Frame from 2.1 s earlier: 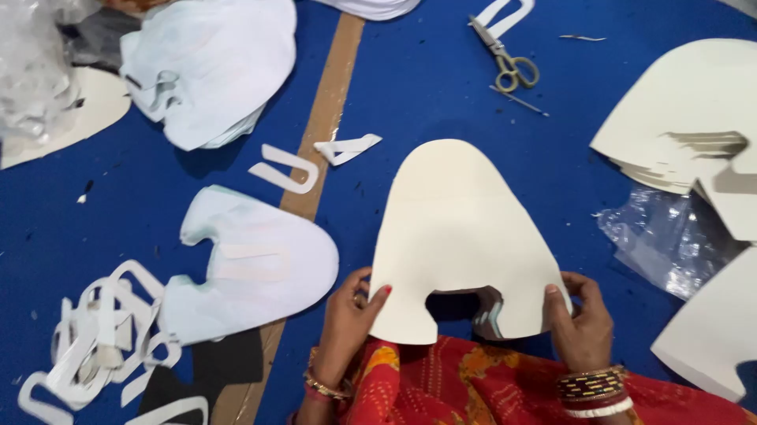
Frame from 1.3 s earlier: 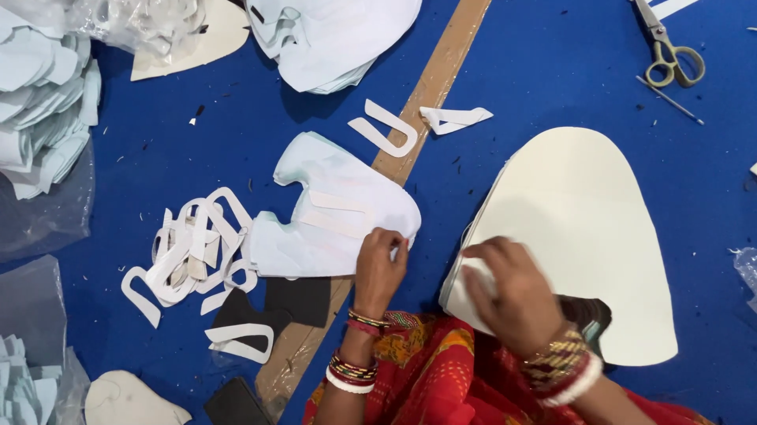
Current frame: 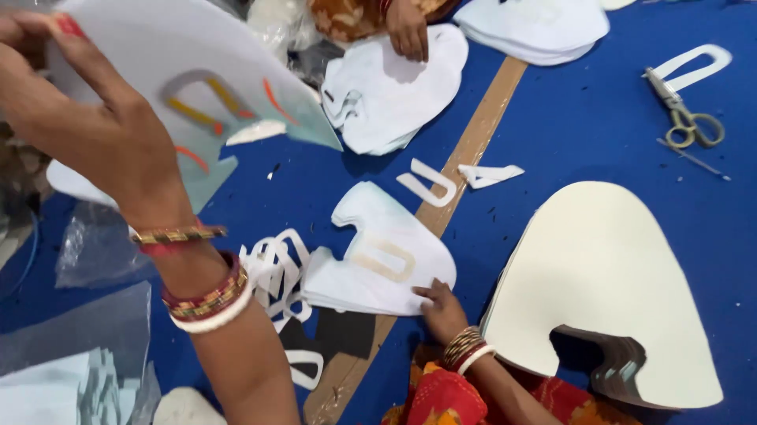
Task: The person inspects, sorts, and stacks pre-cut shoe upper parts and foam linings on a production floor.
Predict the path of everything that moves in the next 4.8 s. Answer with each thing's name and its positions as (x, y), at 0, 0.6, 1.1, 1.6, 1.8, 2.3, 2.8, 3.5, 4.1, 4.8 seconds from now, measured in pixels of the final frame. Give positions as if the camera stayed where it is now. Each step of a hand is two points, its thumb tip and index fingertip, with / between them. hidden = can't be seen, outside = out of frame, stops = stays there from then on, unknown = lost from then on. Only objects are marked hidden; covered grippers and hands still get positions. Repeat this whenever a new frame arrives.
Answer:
white and mint shoe upper with orange stripes: (189, 92) (585, 242) outside outside (753, 270) (605, 289) (601, 286) stops
left hand: (66, 49)/(69, 50) (565, 329)/(531, 241) (680, 386)/(684, 327) (634, 354)/(643, 335) (562, 284)/(565, 255) (540, 318)/(521, 273) (546, 319)/(522, 274) (544, 317)/(521, 272) stops
right hand: (428, 320)/(432, 286) (667, 240)/(674, 208) outside outside outside (653, 341)/(689, 306) (649, 334)/(687, 300) (647, 333)/(690, 306) (666, 376)/(702, 328) (695, 364)/(726, 351)

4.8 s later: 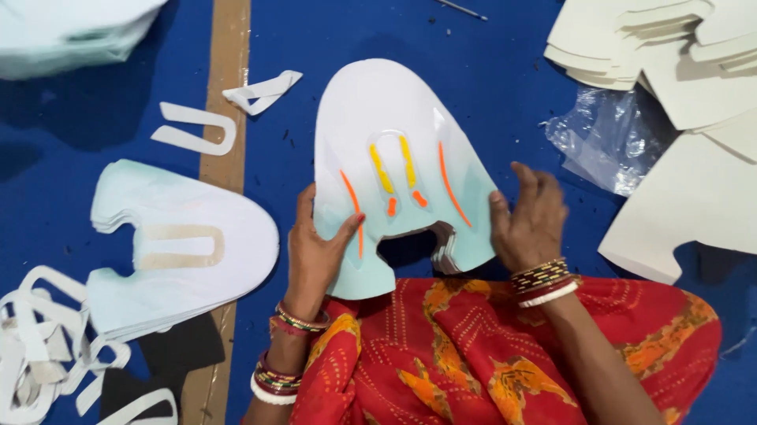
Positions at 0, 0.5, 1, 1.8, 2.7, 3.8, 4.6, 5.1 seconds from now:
cream foam lining: hidden hidden hidden hidden hidden (418, 213) (375, 189) (403, 179)
left hand: (362, 217)/(324, 184) (366, 238)/(311, 175) (361, 262)/(345, 248) (403, 200)/(333, 151) (398, 217)/(322, 160) (365, 243)/(358, 198) (323, 212)/(294, 178) (287, 267)/(270, 258)
right hand: (493, 193)/(510, 168) (366, 186)/(365, 140) (364, 188)/(366, 139) (442, 143)/(465, 111) (401, 50)/(420, 43) (439, 270)/(439, 226) (407, 203)/(432, 157) (368, 193)/(365, 147)

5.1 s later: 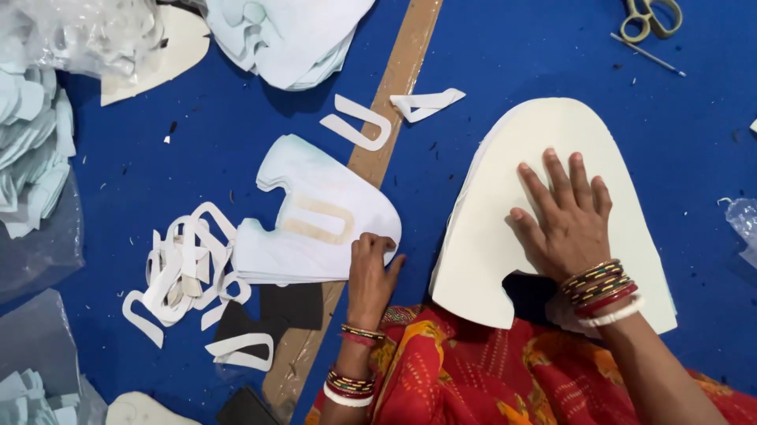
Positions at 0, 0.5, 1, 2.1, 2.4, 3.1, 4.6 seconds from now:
white and mint shoe upper with orange stripes: (319, 220) (319, 220) (319, 220) (319, 220) (249, 212) outside (573, 204)
left hand: (403, 259)/(391, 246) (392, 250)/(389, 245) (387, 251)/(384, 248) (322, 234)/(272, 207) (222, 207)/(198, 203) outside (495, 247)/(480, 203)
right hand: (515, 213)/(523, 168) (478, 218)/(484, 190) (430, 283)/(424, 266) (371, 290)/(372, 260) (372, 299)/(370, 263) (374, 297)/(381, 262) (676, 283)/(682, 253)

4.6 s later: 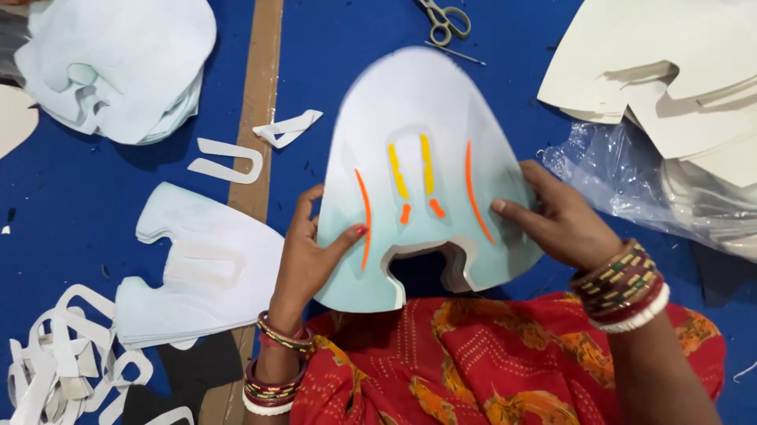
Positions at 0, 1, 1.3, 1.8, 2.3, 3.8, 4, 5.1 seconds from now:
left hand: (355, 223)/(334, 188) (373, 235)/(340, 201) (374, 235)/(341, 202) (373, 233)/(337, 201) (374, 231)/(336, 200) (376, 246)/(332, 189) (377, 276)/(364, 243) (412, 213)/(371, 163)
right hand: (496, 208)/(500, 184) (479, 206)/(486, 183) (479, 208)/(487, 185) (473, 224)/(498, 170) (489, 242)/(480, 226) (390, 204)/(389, 159) (390, 202)/(390, 158) (433, 180)/(448, 135)

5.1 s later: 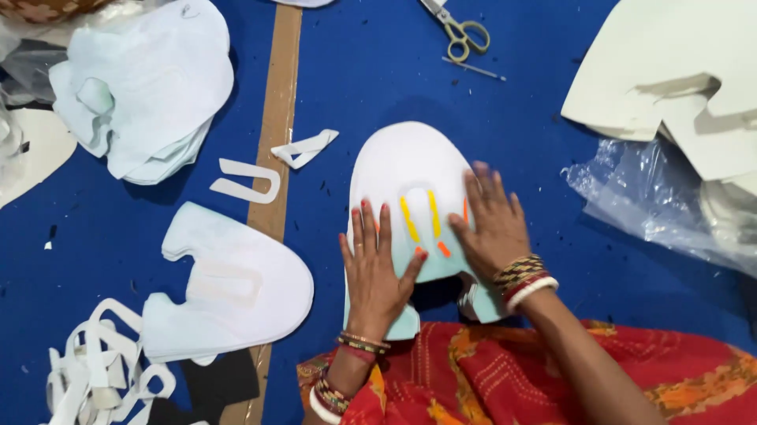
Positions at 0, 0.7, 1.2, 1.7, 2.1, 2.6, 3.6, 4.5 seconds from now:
cream foam lining: hidden hidden (693, 22) (689, 69) (674, 72) (737, 65) (464, 208) (464, 208)
white and mint shoe upper with orange stripes: (228, 284) (228, 284) (228, 284) (228, 284) (228, 284) (228, 284) (228, 284) (250, 274)
left hand: (428, 253)/(387, 204) (431, 285)/(376, 216) unknown
right hand: (449, 219)/(463, 174) (385, 123)/(400, 125) outside outside (680, 153)/(734, 146) outside (348, 333)/(344, 317) (335, 297)/(342, 292)

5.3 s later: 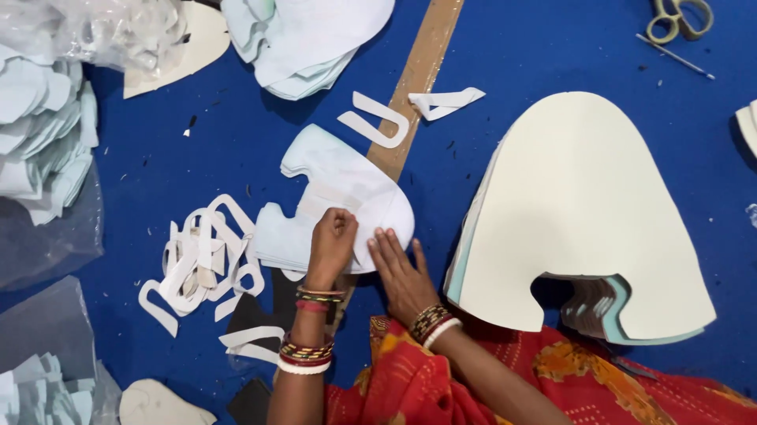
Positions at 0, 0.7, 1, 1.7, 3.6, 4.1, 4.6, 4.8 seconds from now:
cream foam lining: (576, 210) (576, 210) (576, 210) hidden (561, 230) (572, 233) (551, 221) (539, 222)
white and mint shoe upper with orange stripes: (335, 207) (96, 111) (183, 124) (737, 208) hidden hidden outside (712, 268)
left hand: (352, 218)/(351, 219) outside unknown
right hand: (392, 277)/(372, 238) (405, 290)/(387, 248) (395, 283)/(394, 244) outside unknown

